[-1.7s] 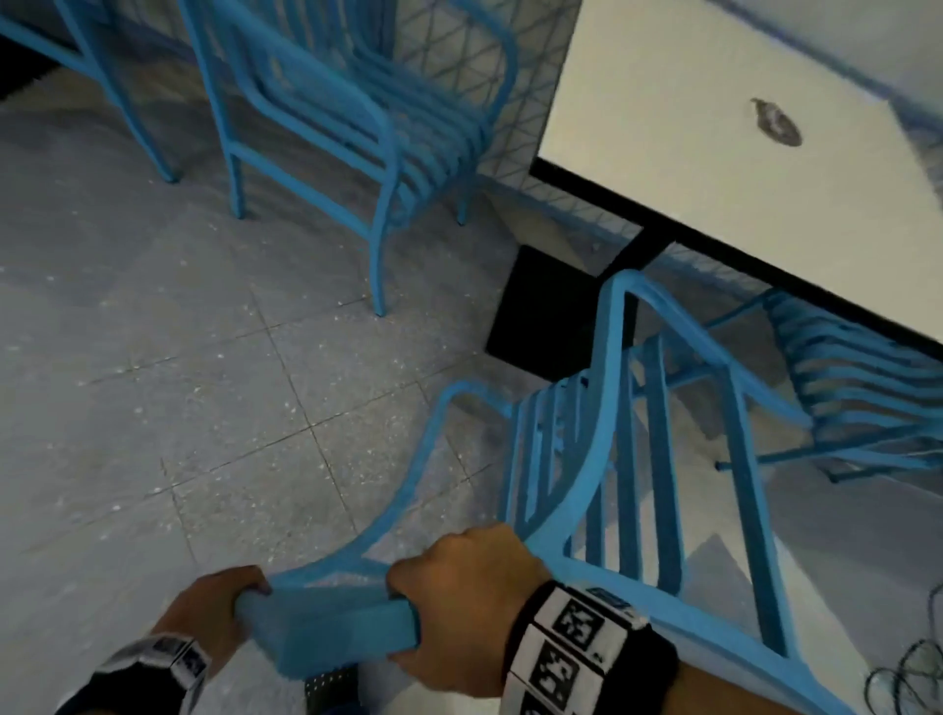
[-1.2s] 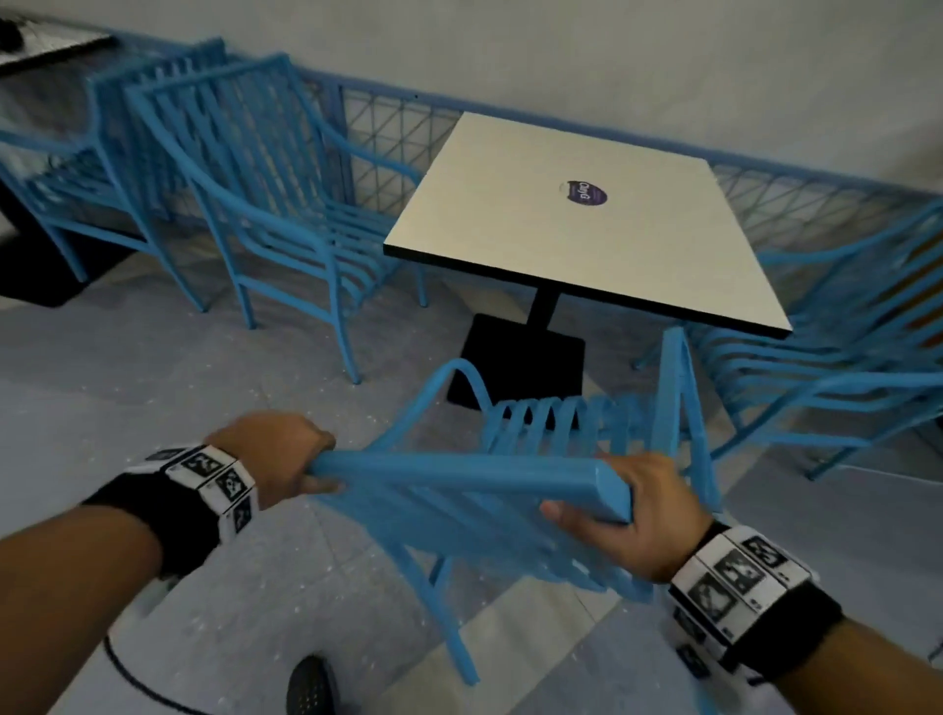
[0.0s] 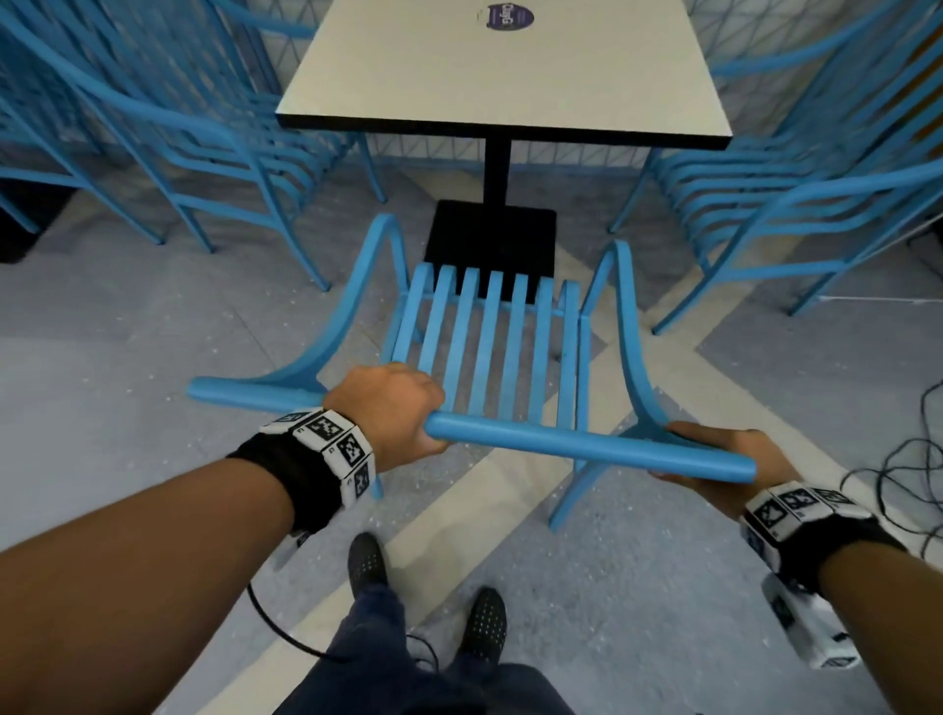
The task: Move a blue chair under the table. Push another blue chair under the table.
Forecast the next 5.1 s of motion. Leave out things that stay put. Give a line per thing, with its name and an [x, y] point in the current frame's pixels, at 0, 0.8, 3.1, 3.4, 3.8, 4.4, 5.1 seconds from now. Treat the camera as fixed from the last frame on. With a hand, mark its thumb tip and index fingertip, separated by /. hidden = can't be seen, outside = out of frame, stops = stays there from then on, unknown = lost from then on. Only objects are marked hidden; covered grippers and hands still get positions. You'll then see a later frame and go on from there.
blue slatted armchair: [483, 369] [477, 377] [457, 317] stops
left hand: [454, 439]/[425, 418] [375, 467]/[347, 445] unknown
right hand: [644, 487]/[659, 436] [550, 479]/[591, 467] unknown

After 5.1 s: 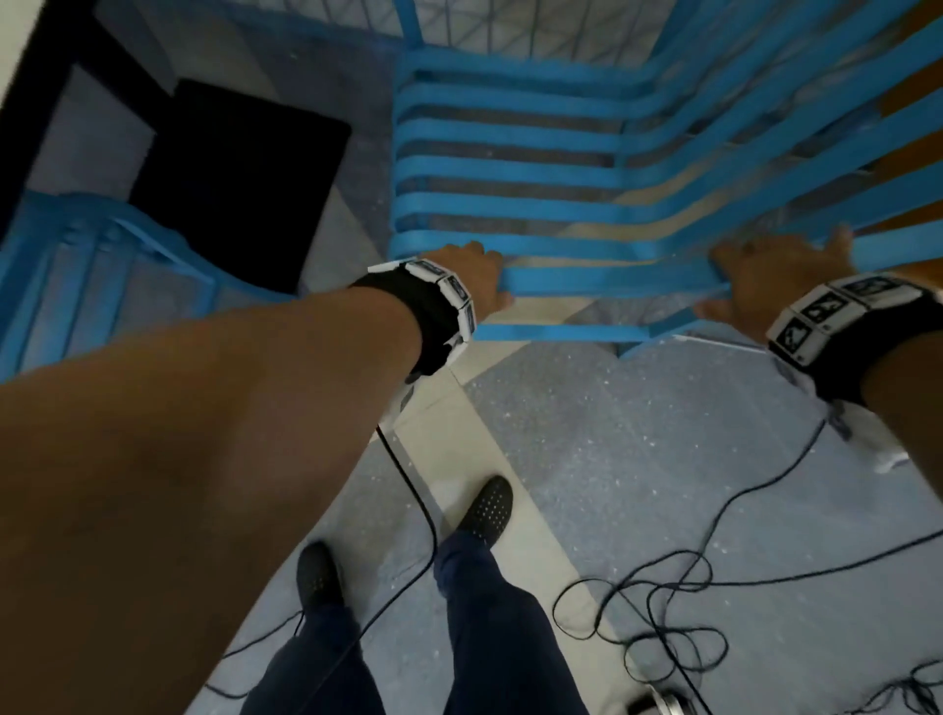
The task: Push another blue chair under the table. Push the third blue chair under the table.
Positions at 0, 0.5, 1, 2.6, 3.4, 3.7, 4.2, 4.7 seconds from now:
blue slatted armchair: [619, 184] [566, 227] [500, 165] [495, 128] stops
left hand: [503, 289]/[486, 255] [383, 355]/[348, 311] [356, 252]/[332, 214] unknown
right hand: [697, 301]/[724, 262] [565, 379]/[613, 364] [463, 276]/[510, 267] unknown

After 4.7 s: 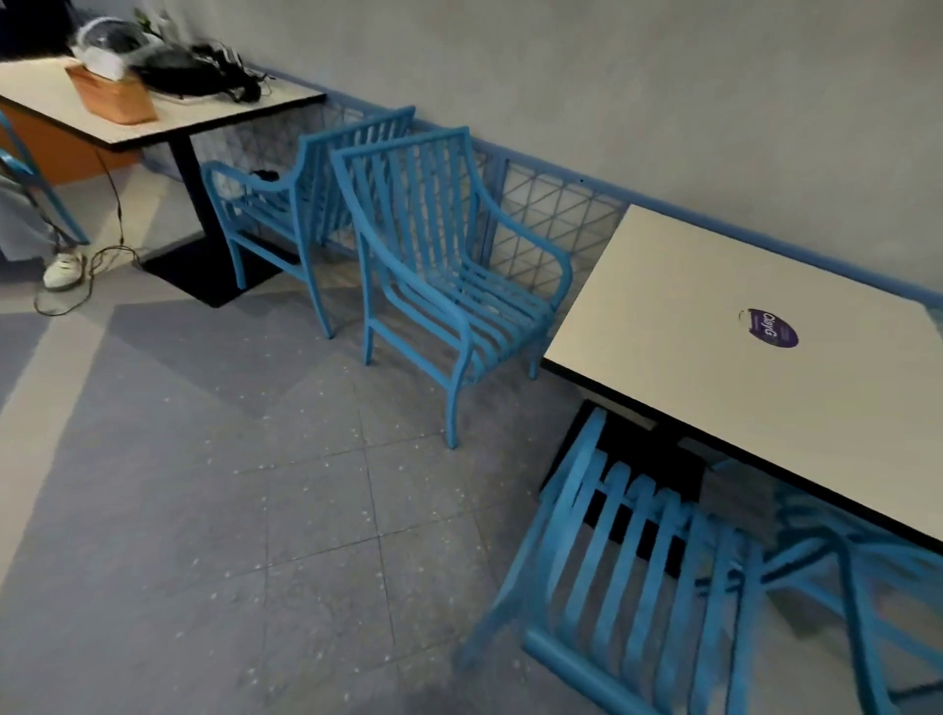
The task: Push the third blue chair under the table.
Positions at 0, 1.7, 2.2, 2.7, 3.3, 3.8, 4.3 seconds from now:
blue slatted armchair: [449, 280] [426, 240] [436, 255] [459, 293] [481, 287] stops

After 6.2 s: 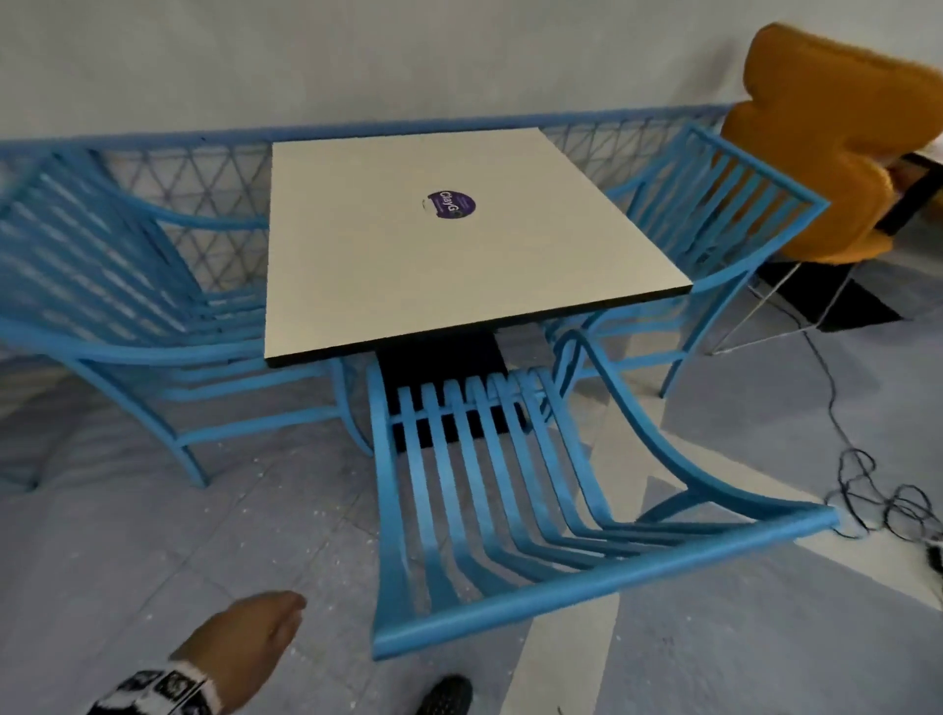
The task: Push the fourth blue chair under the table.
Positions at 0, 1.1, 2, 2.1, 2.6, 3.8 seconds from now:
blue slatted armchair: [516, 494] [490, 472] [522, 437] [522, 433] [508, 419] [471, 406]
left hand: [298, 607]/[303, 584] [409, 625]/[400, 613] [568, 511]/[552, 507] [576, 496]/[562, 493] [514, 485]/[501, 479] [415, 438]/[410, 434]
right hand: outside [618, 549]/[633, 536] [711, 444]/[728, 433] [717, 437]/[736, 427] [668, 437]/[678, 426] [573, 411]/[586, 404]

